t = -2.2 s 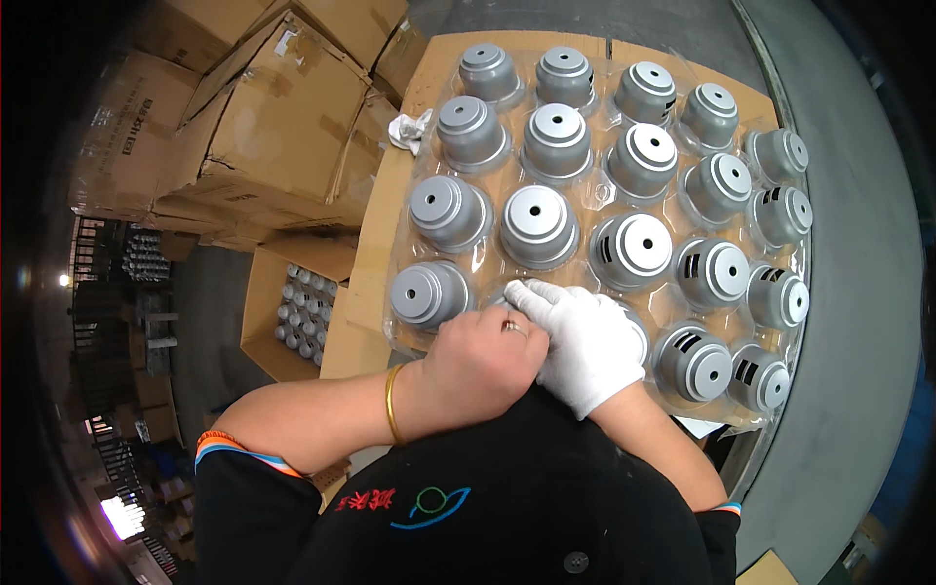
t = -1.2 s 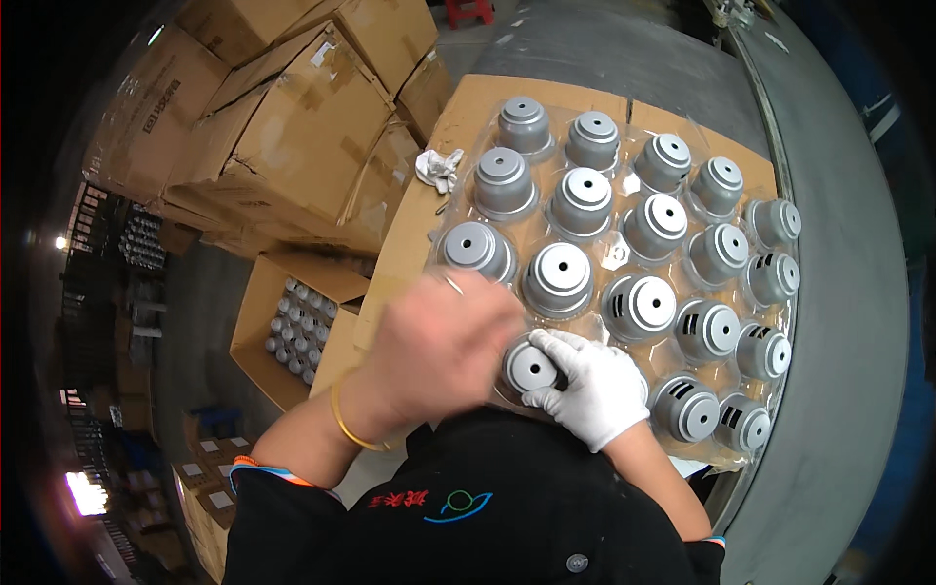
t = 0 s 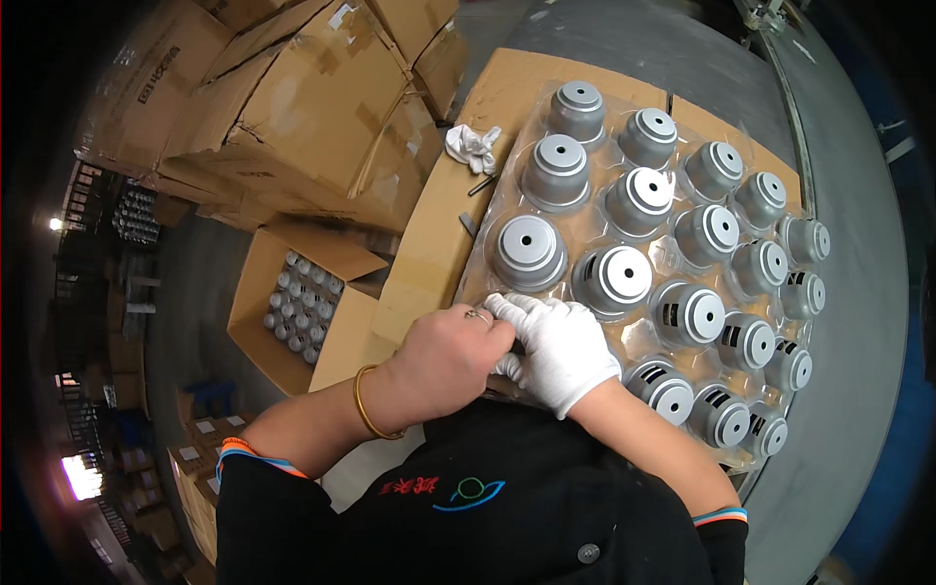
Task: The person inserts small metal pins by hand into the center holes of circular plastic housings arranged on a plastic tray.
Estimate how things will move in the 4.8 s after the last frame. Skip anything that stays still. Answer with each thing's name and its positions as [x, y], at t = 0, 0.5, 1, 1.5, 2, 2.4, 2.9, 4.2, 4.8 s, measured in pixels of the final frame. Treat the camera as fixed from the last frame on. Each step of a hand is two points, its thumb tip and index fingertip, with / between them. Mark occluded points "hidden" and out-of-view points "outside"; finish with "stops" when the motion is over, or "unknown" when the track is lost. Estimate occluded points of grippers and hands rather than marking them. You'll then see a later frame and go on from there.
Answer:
small dark metal pin: [492, 299] [506, 269] [518, 240] [537, 150] [552, 80] [570, 91] hidden hidden hidden
left hand: [481, 346]/[488, 344] [488, 308]/[486, 305] [514, 238]/[512, 231] [518, 247]/[525, 245] [550, 76]/[549, 77] [572, 83]/[569, 81] [580, 89]/[577, 90] [679, 93]/[675, 86] [648, 181]/[648, 172]
right hand: [502, 350]/[501, 302] [503, 350]/[504, 306] [528, 271]/[551, 221] [531, 259]/[540, 216] [577, 179]/[579, 155] [593, 138]/[583, 107] [589, 134]/[577, 99] [645, 137]/[658, 119] [634, 209]/[640, 174]

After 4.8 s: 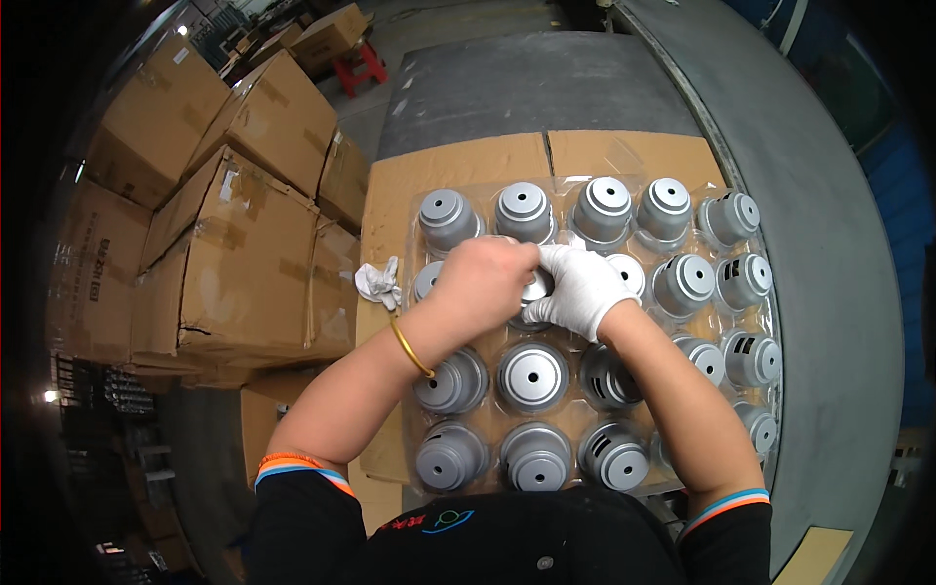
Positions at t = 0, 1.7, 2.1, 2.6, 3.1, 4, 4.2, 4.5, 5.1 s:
left hand: [528, 276]/[526, 267] [528, 371]/[533, 365] [529, 380]/[536, 379] [527, 378]/[537, 375] [490, 358]/[502, 346] [524, 393]/[534, 380] [519, 393]/[523, 384] [513, 386]/[511, 380] [514, 379]/[503, 382]
right hand: [527, 308]/[523, 266] [526, 384]/[530, 359] [523, 392]/[527, 364] [528, 394]/[533, 362] [533, 406]/[528, 340] [530, 393]/[529, 356] [529, 390]/[526, 352] [531, 388]/[531, 371] [529, 374]/[524, 368]

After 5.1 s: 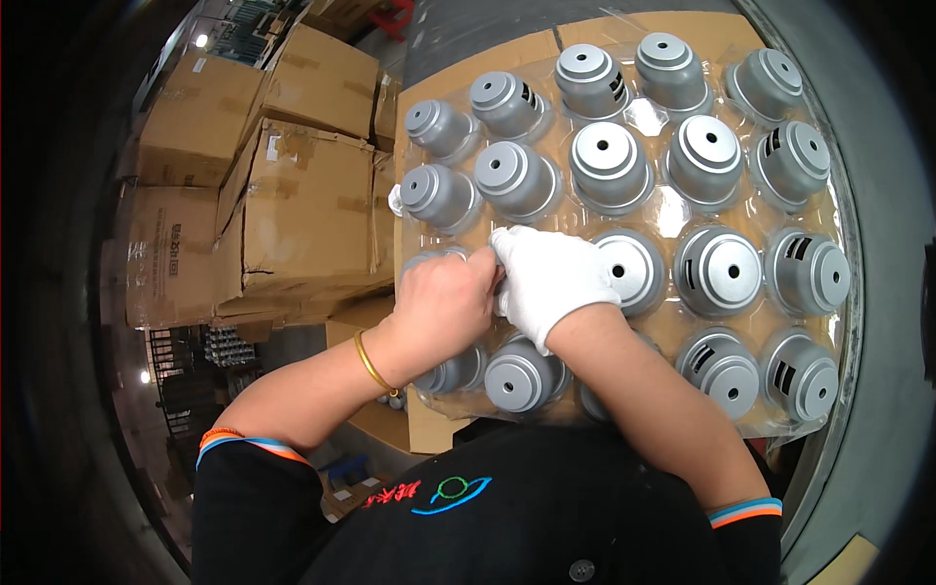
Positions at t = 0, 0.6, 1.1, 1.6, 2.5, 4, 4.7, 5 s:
small dark metal pin: hidden hidden hidden [398, 288] hidden [403, 182] hidden hidden
left hand: [490, 274]/[475, 277] [490, 274]/[486, 269] [473, 256]/[456, 256] [383, 278]/[391, 292] [489, 281]/[485, 272] [397, 186]/[395, 177] [422, 181]/[424, 178] [417, 195]/[418, 189]
right hand: [511, 269]/[512, 264] [512, 275]/[513, 262] [508, 290]/[515, 260] [518, 247]/[520, 228] [513, 299]/[510, 243] [448, 227]/[437, 176] [428, 204]/[443, 178] [419, 213]/[438, 182]

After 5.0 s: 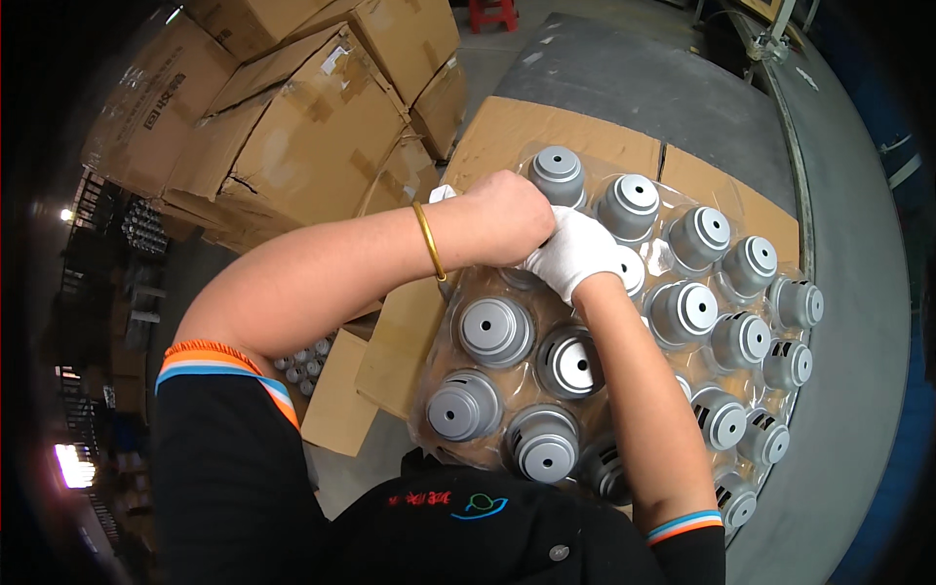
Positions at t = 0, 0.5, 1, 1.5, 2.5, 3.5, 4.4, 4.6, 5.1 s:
left hand: [514, 235]/[514, 228] [516, 227]/[507, 224] [514, 233]/[506, 226] [533, 226]/[516, 212] [524, 229]/[506, 226] [513, 226]/[512, 215] [526, 232]/[511, 228] [524, 227]/[507, 222] [496, 206]/[498, 201]
right hand: [509, 254]/[532, 231] [522, 260]/[524, 226] [522, 260]/[526, 226] [523, 262]/[532, 230] [521, 263]/[517, 224] [529, 269]/[526, 214] stops

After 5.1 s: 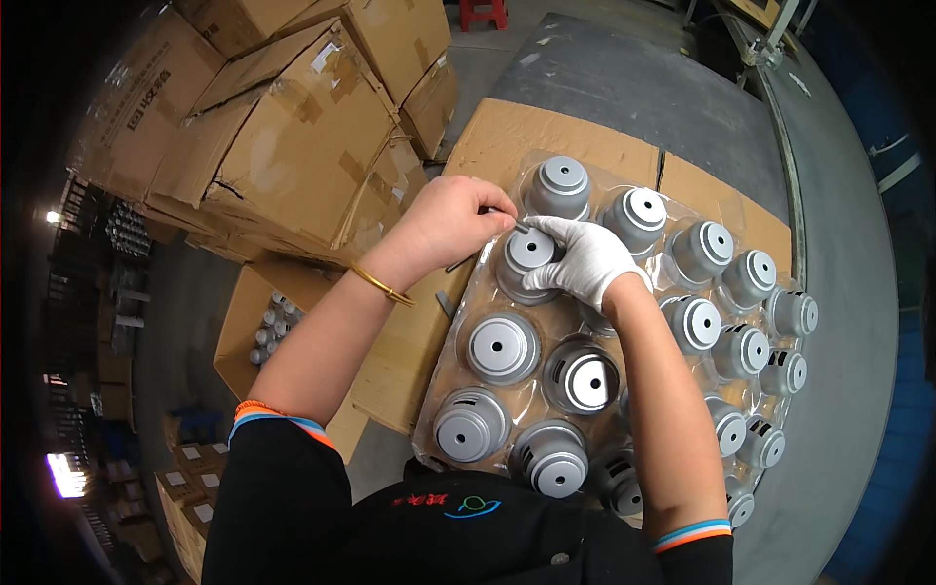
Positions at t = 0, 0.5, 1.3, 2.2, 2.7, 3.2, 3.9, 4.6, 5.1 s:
small dark metal pin: [513, 222] hidden hidden [507, 197] [672, 226] [705, 231] hidden hidden hidden
left hand: [506, 220]/[507, 214] [530, 243]/[528, 236] [533, 246]/[528, 244] [501, 189]/[489, 183] [665, 221]/[666, 210] [705, 227]/[704, 218] [708, 227]/[699, 221] [706, 235]/[701, 230] [704, 233]/[699, 229]
right hand: [536, 282]/[536, 226] [532, 283]/[531, 233] [530, 282]/[532, 240] [520, 252]/[532, 230] [728, 245]/[735, 231] [697, 253]/[714, 233] [696, 254]/[706, 244] [697, 259]/[708, 243] [694, 264]/[709, 244]

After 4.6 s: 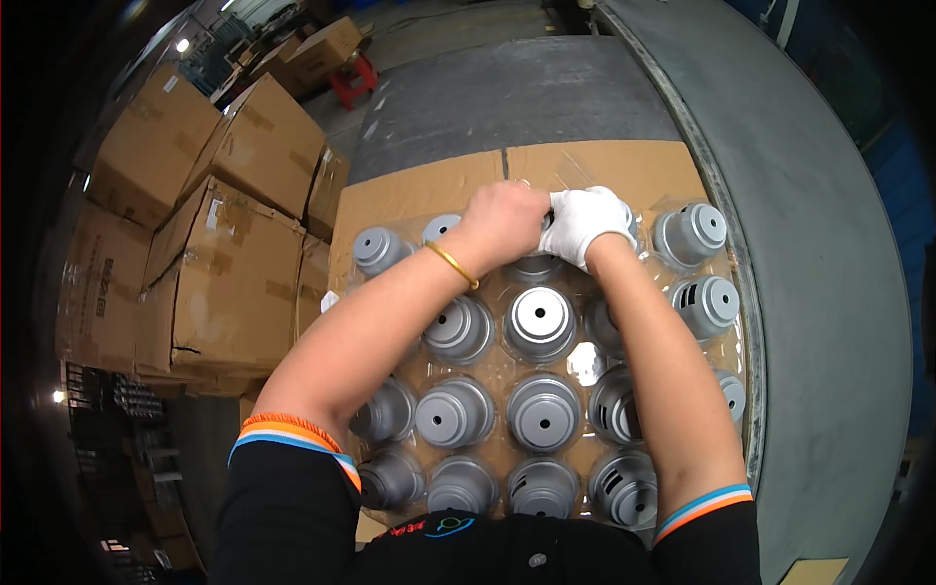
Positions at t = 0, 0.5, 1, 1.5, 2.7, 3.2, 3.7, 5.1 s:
left hand: [535, 215]/[532, 212] [533, 215]/[533, 212] [538, 220]/[535, 217] [537, 216]/[536, 214] [533, 219]/[521, 218] [535, 214]/[524, 215] [536, 215]/[523, 217] [508, 195]/[499, 191]

